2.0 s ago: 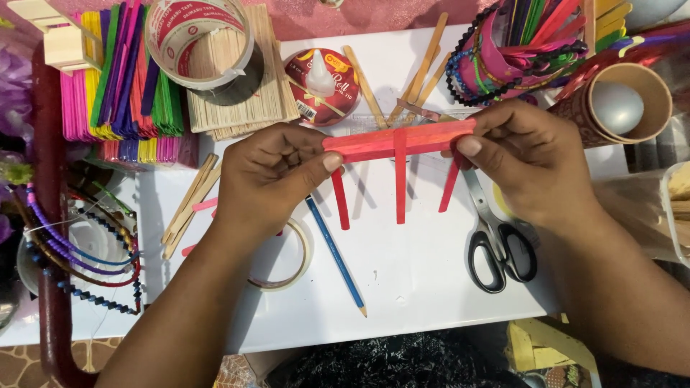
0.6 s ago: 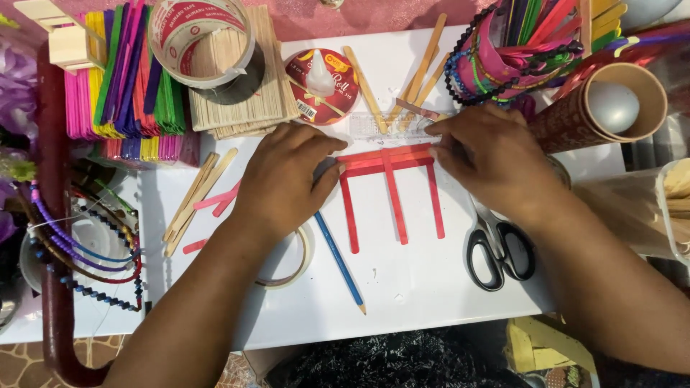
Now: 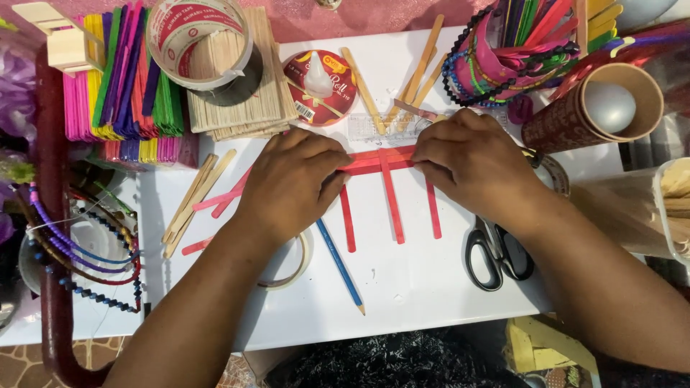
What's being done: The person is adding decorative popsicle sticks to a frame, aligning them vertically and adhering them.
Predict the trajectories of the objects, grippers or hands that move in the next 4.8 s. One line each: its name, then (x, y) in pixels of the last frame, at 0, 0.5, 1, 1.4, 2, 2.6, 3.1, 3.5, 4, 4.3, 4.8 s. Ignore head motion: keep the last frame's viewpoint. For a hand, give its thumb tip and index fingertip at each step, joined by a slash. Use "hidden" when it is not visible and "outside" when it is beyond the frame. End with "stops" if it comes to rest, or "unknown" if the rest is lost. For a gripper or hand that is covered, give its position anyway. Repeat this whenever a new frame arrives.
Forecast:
red popsicle stick frame: (389, 186) (384, 176) stops
pink popsicle stick: (225, 197) (225, 197) (281, 185) (385, 199) (379, 230) (387, 236) (384, 225) (378, 200) (392, 194) (385, 177) (384, 170)
left hand: (344, 174)/(348, 164) (246, 180)/(236, 185) (293, 191)/(290, 176) (378, 203)/(371, 201) (364, 192)/(370, 186) (333, 172)/(351, 152) (329, 172)/(352, 153) (328, 172)/(351, 153) (331, 172)/(352, 155) (329, 173)/(352, 156) (336, 174)/(350, 163)
right hand: (418, 164)/(417, 156) (415, 155)/(417, 152) (423, 152)/(426, 152) (395, 206)/(392, 196) (416, 221)/(417, 217) (422, 233)/(435, 228) (422, 223)/(438, 219) (412, 199)/(417, 197) (430, 192)/(434, 191) (415, 181)/(423, 176) (410, 171)/(415, 171)

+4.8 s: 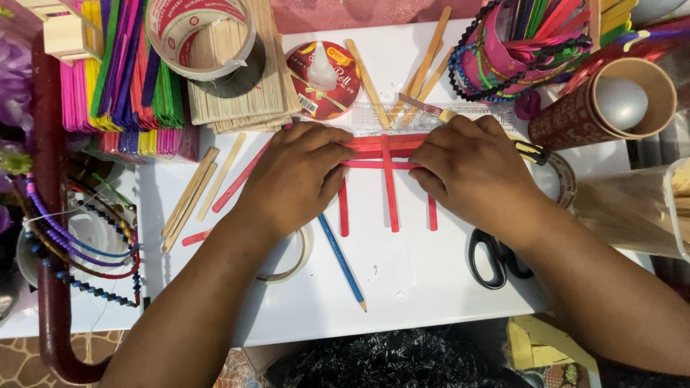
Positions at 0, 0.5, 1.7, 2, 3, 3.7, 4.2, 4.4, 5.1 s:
magenta popsicle stick: (270, 162) (270, 162) (270, 162) (270, 162) (270, 162) (270, 162) (274, 157) (275, 155) (345, 192)
left hand: (340, 169)/(354, 158) (343, 167)/(351, 161) (343, 161)/(351, 162) (346, 164)/(345, 168) (395, 210)/(383, 161) (395, 212)/(378, 158) (300, 160)/(286, 142) (269, 158)/(259, 154) (333, 201)/(350, 191)
right hand: (415, 166)/(420, 167) (430, 167)/(432, 149) (436, 157)/(431, 159) (434, 154)/(432, 159) (435, 152)/(435, 149) (399, 172)/(398, 169) (398, 174)/(391, 168) (397, 171)/(390, 166) (403, 170)/(399, 172)

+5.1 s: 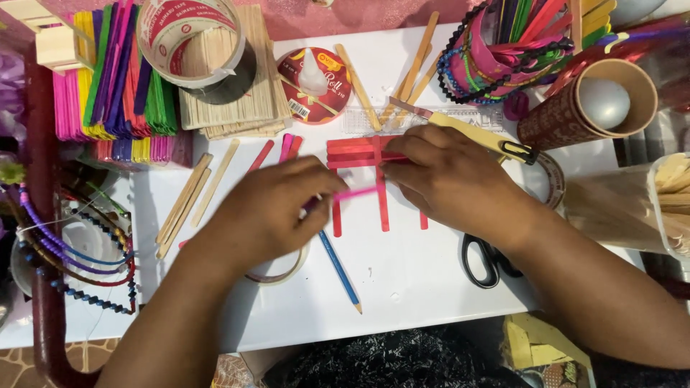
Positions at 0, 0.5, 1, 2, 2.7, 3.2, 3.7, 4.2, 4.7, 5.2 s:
magenta popsicle stick: (336, 196) (389, 228) (389, 250) (386, 207) (379, 176) (380, 170) (377, 168) stops
left hand: (326, 205)/(343, 194) (371, 232)/(378, 227) (345, 193)/(345, 193) (328, 181)/(349, 161) (330, 184)/(349, 163) (343, 172)/(345, 170) (341, 171)/(342, 174) (340, 170)/(344, 166) (336, 171)/(345, 165) (335, 170)/(343, 169)
right hand: (395, 173)/(391, 175) (406, 236)/(402, 224) (422, 250)/(429, 240) (420, 208)/(428, 202) (408, 182)/(413, 177) (420, 183)/(426, 167) (433, 170)/(431, 162) (407, 170)/(405, 163) (402, 166)/(404, 165) (395, 173)/(384, 168)

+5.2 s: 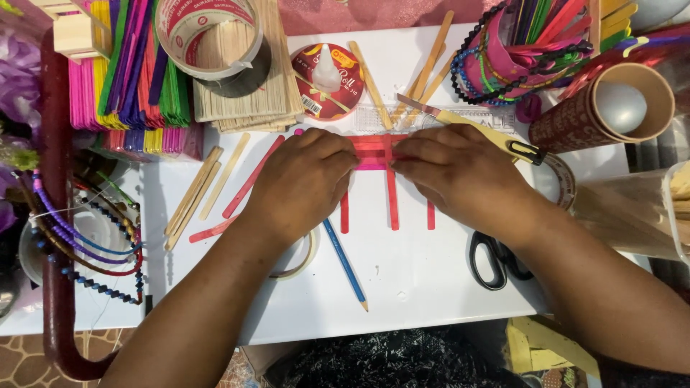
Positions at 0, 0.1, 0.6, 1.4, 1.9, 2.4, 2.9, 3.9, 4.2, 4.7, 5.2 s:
left hand: (344, 168)/(353, 167) (345, 168)/(351, 168) (345, 176)/(346, 174) (351, 178)/(348, 173) (354, 180)/(351, 171) (350, 177)/(350, 170) (351, 178)/(351, 170) (352, 176)/(351, 167) (342, 168)/(346, 173) (346, 166)/(342, 174) (350, 160)/(342, 171)
right hand: (406, 173)/(394, 167) (405, 174)/(392, 168) (411, 175)/(393, 169) (414, 181)/(403, 171) (416, 181)/(405, 170) (418, 178)/(405, 176) (412, 176)/(406, 168) (410, 172)/(405, 168) (413, 166)/(412, 170) (405, 175)/(395, 167) (404, 170)/(397, 169)

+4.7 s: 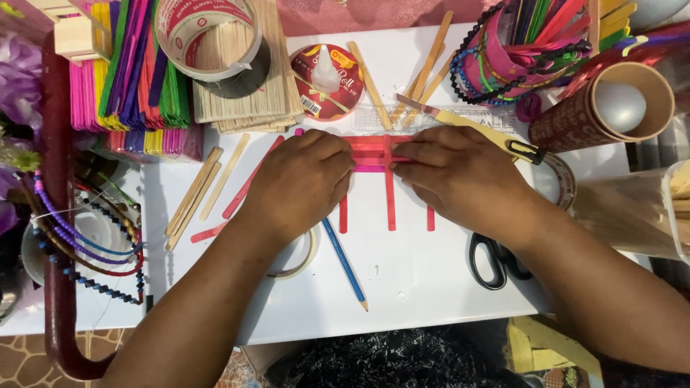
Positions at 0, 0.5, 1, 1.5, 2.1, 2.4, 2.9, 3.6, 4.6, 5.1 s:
red popsicle stick: (307, 139) (307, 139) (307, 139) (307, 139) (307, 139) (301, 149) (317, 169) (392, 197) (397, 240) (391, 227)
left hand: (345, 166)/(342, 174) (349, 160)/(341, 172) (350, 164)/(353, 169) (348, 168)/(351, 171) (293, 160)/(275, 161) (295, 168)/(278, 166) (324, 170)/(316, 170) (380, 209)/(394, 194) (341, 167)/(366, 157) (338, 175)/(363, 163)
right hand: (404, 175)/(394, 168) (403, 170)/(397, 169) (414, 167)/(409, 166) (407, 172)/(391, 163) (401, 175)/(391, 167) (405, 169)/(393, 171) (407, 175)/(394, 167) (422, 206)/(413, 187) (429, 241)/(428, 234) (422, 230)/(433, 223)

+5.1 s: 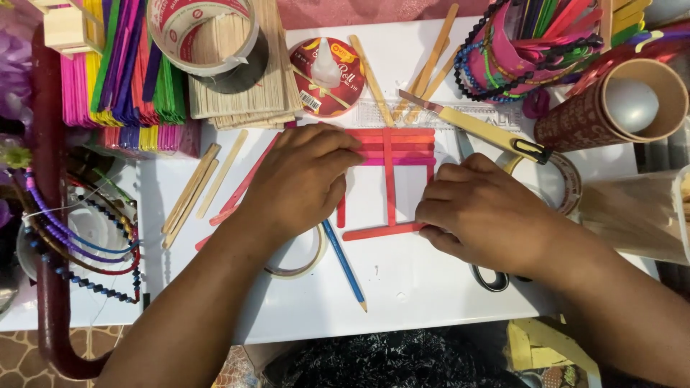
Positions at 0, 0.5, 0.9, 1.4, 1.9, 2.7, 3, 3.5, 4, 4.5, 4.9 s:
red popsicle stick: (390, 230) (391, 221) (388, 204) (387, 186) (391, 181) (387, 173) (387, 170) stops
left hand: (337, 174)/(363, 162) (338, 175)/(361, 163) (338, 171)/(361, 163) (336, 173)/(362, 164) (335, 177)/(361, 163) (354, 176)/(362, 164) (355, 172)/(361, 164) stops
right hand: (422, 231)/(434, 224) (424, 221)/(436, 216) (421, 206)/(432, 201) (416, 185)/(429, 186) (424, 180)/(433, 178) (418, 174)/(424, 173) (420, 174)/(428, 173) (427, 173)/(435, 166) (431, 170)/(435, 170) (423, 171)/(421, 156) (433, 170)/(430, 163)

